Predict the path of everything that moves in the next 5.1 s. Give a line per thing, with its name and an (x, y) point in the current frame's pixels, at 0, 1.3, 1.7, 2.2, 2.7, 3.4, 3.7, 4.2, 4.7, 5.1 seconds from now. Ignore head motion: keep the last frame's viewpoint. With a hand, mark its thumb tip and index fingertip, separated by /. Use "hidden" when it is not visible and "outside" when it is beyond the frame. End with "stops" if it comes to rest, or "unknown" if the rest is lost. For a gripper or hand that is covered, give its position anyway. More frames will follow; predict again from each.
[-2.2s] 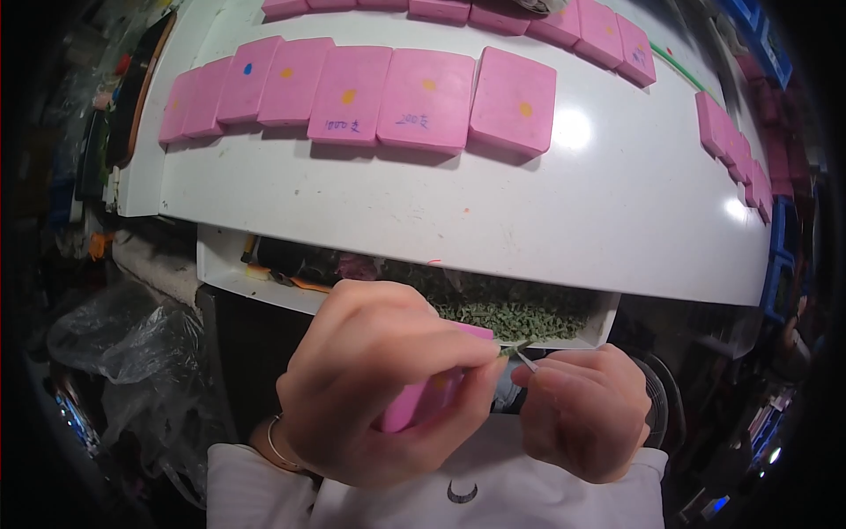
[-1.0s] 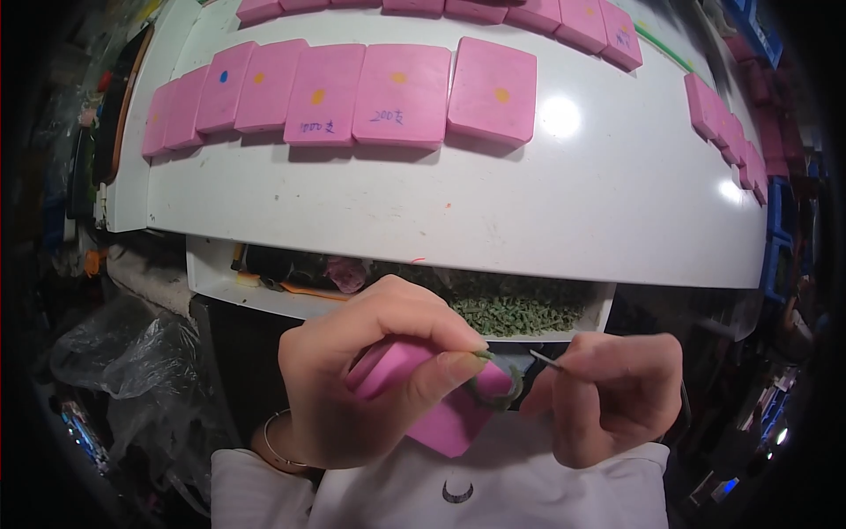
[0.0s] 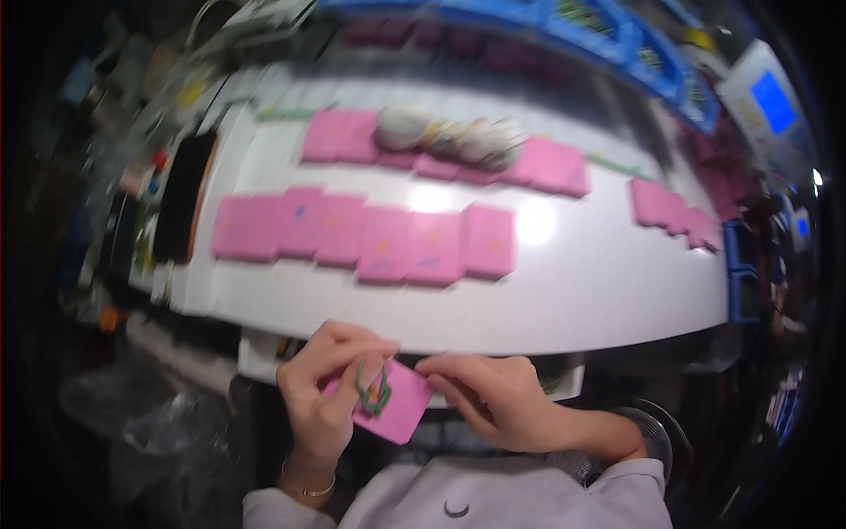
pink rubber mold: (390, 401) (383, 346) (384, 311) (515, 308) (553, 272) (609, 250) (601, 250) (283, 51) (278, 58) (329, 45)
pink rubber mold: (489, 241) (489, 241) (489, 241) (489, 241) (489, 241) (489, 241) (489, 241) (486, 242) (491, 244) (525, 263)
white cloth powder pouch: (447, 138) (410, 124) (464, 224) (507, 264) (544, 266) (589, 266) stops
left hand: (369, 357)/(388, 345) (343, 262)/(425, 274) (369, 241)/(441, 255) (427, 230)/(490, 240) (451, 220)/(512, 248) (504, 239)/(540, 245) (562, 296)/(547, 240) (289, 63)/(276, 75) (291, 66)/(268, 66) (543, 265)/(521, 272)
right hand: (442, 386)/(434, 371) (460, 164)/(424, 107) (526, 276)/(494, 223) (531, 307)/(512, 268) (570, 324)/(559, 272) (586, 309)/(591, 256) (548, 304)/(555, 270) (489, 296)/(491, 222) (495, 288)/(509, 209) (509, 313)/(555, 215)

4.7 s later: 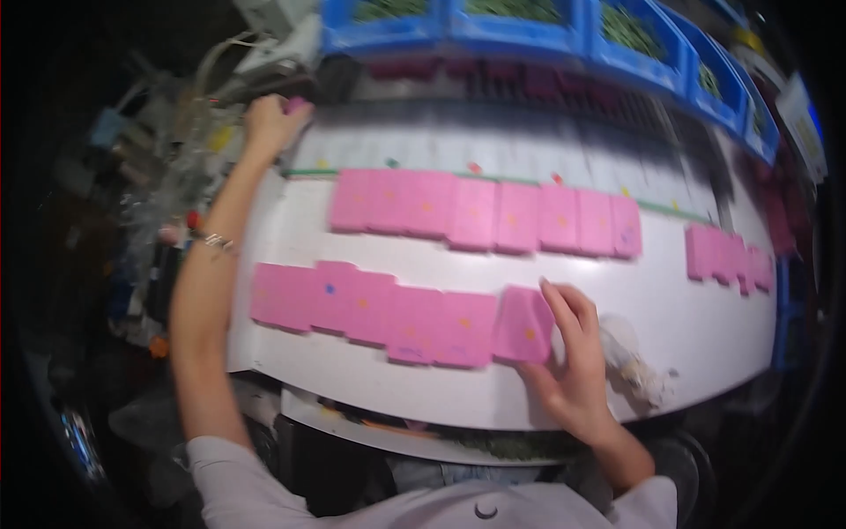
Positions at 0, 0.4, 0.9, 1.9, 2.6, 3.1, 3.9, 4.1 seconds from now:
pink rubber mold: (295, 108) (314, 141) hidden hidden hidden hidden hidden hidden
pink rubber mold: (525, 325) (549, 361) (519, 381) (510, 400) (515, 452) (503, 458) (496, 437) (489, 458)
green wax loop: hidden hidden (515, 346) (524, 388) (529, 416) (544, 438) (550, 429) (550, 434)
left hand: (314, 110)/(292, 109) (569, 366)/(555, 350) (484, 314)/(553, 333) (502, 354)/(538, 389) (539, 432)/(548, 413) (541, 443)/(559, 432) (520, 428)/(541, 413) (519, 436)/(529, 423)
right hand: (527, 363)/(547, 287) (531, 402)/(586, 328) (516, 469)/(513, 455) (551, 391)/(554, 377) (541, 439)/(565, 424) (568, 439)/(560, 450) (569, 437)/(563, 428) (566, 437)/(562, 427)

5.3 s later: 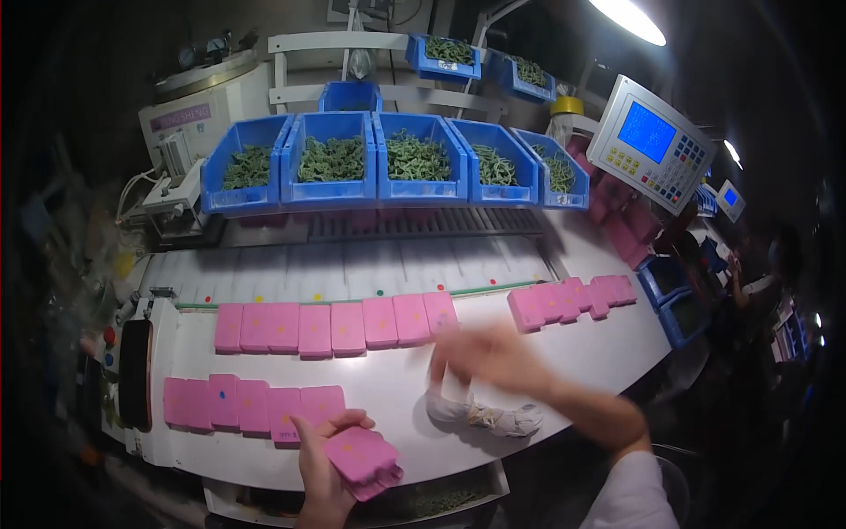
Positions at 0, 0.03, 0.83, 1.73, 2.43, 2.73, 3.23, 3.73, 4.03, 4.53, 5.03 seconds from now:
pink rubber mold: (362, 462) (361, 456) (378, 448) (373, 433) (376, 442) (267, 390) (183, 246) (184, 277) (184, 277) hidden hidden
pink rubber mold marked 200: (324, 403) (324, 403) (324, 403) (324, 403) (324, 403) (324, 403) (321, 408) (333, 422) (358, 429) (358, 466) (356, 469)
white cloth powder pouch: (476, 413) (473, 413) (396, 414) (421, 432) (432, 423) stops
left hand: (295, 414)/(365, 420) (291, 408)/(365, 413) (340, 396)/(393, 399) (349, 399)/(389, 395) (409, 458)/(396, 394) (260, 358)/(296, 353) (190, 246)/(172, 241) (340, 412)/(340, 409) (354, 423)/(387, 427) (316, 420)/(381, 430) (334, 423)/(391, 456)
right hand: (458, 326)/(435, 325) (448, 399)/(418, 396) (431, 442)/(395, 413) (476, 463)/(427, 426) (420, 452)/(416, 429) (368, 461)/(365, 395) (351, 454)/(332, 394) (356, 460)/(350, 388) (371, 469)/(376, 420) (391, 446)/(375, 422) (387, 442)/(385, 432)

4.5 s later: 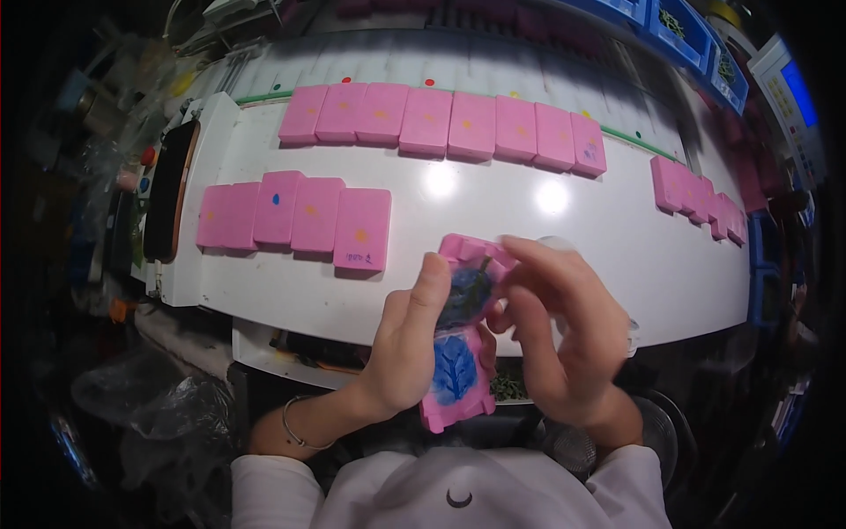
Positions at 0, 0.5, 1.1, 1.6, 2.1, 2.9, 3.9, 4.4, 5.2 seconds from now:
pink rubber mold marked 200: (461, 331) (456, 334) (457, 324) (467, 347) (482, 347) (505, 370) (498, 339) (462, 295) (475, 286)
white cloth powder pouch: (568, 262) (568, 262) (568, 262) (568, 262) (568, 262) (568, 262) (568, 262) (556, 257) (563, 236)
green wax sprig: (468, 291) (479, 303) (502, 307) (534, 300) (547, 316) (560, 323) hidden hidden hidden
left hand: (411, 242)/(493, 276) (435, 251)/(494, 318) (447, 241)/(504, 309) (504, 334)/(504, 303) (491, 326)/(499, 312) (483, 319)/(476, 339) (425, 226)/(498, 257) (421, 212)/(487, 250) (438, 216)/(504, 242)
right hand: (511, 304)/(507, 261) (503, 297)/(503, 280) (495, 324)/(502, 309) (538, 318)/(547, 292) (552, 325)/(546, 297) (574, 319)/(580, 304) (576, 342)/(576, 312) (565, 315)/(551, 249) (582, 302)/(584, 216)

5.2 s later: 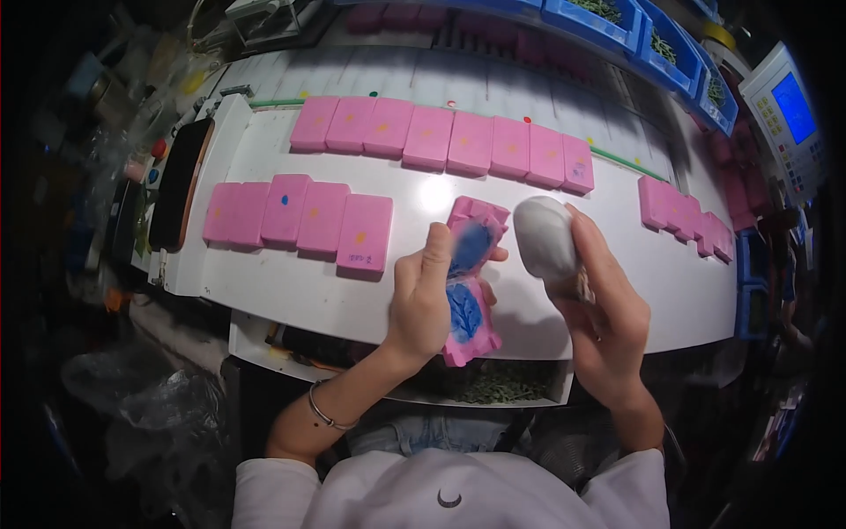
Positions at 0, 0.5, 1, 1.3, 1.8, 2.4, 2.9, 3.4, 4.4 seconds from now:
pink rubber mold marked 200: (469, 280) (464, 267) (511, 264) (320, 124) (273, 54) (264, 41) hidden hidden hidden
pink rubber mold marked 1000: (365, 233) (365, 233) (365, 233) (365, 233) (366, 239) (426, 230) (467, 270) (445, 312) (441, 339)
white cloth powder pouch: (550, 245) (520, 277) (554, 275) stops
green wax sprig: hidden hidden hidden hidden hidden hidden (468, 264) (450, 271) (454, 316)
left hand: (437, 223)/(496, 251) (419, 223)/(475, 234) (496, 287)/(505, 233) (302, 104)/(334, 113) (278, 59)/(260, 57) (433, 203)/(456, 241) (442, 238)/(494, 261) (405, 235)/(470, 276) (435, 262)/(478, 278)
right hand: (567, 307)/(569, 226) (557, 329)/(530, 256) (494, 304)/(502, 263) (389, 288)/(419, 181) (372, 288)/(368, 197) (415, 279)/(448, 174) (454, 312)/(498, 263) (475, 329)/(478, 291) (490, 300)/(477, 276)

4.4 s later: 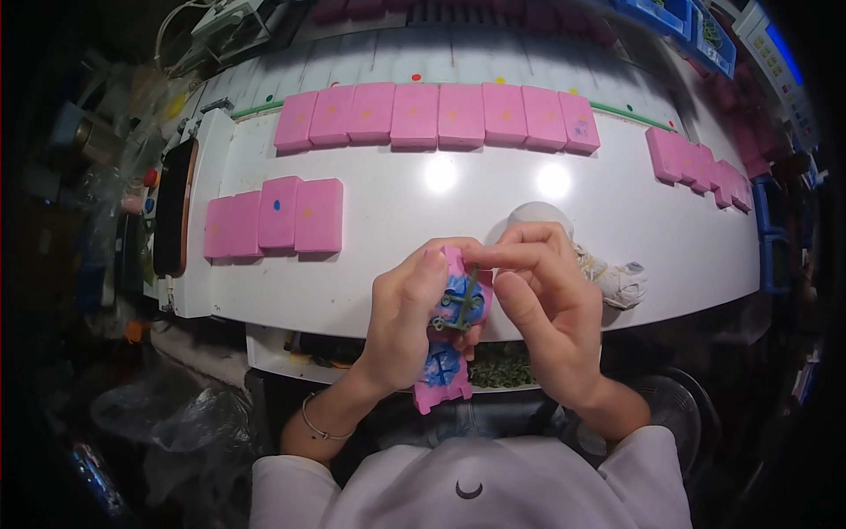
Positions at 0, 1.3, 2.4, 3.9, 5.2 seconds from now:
pink rubber mold marked 1000: (451, 331) (447, 358) (455, 367) (465, 320) (469, 310)
white cloth powder pouch: (571, 251) (571, 251) (571, 251) (548, 240) (507, 249)
green wax sprig: (461, 304) (498, 298) (513, 313) hidden hidden
left hand: (432, 248)/(484, 259) (466, 331)/(463, 306) (471, 315)/(472, 324) (433, 241)/(488, 246) (429, 204)/(486, 212)
right hand: (498, 283)/(481, 258) (502, 327)/(505, 292) (529, 312)/(532, 299) (590, 300)/(558, 230) (546, 309)/(507, 254)

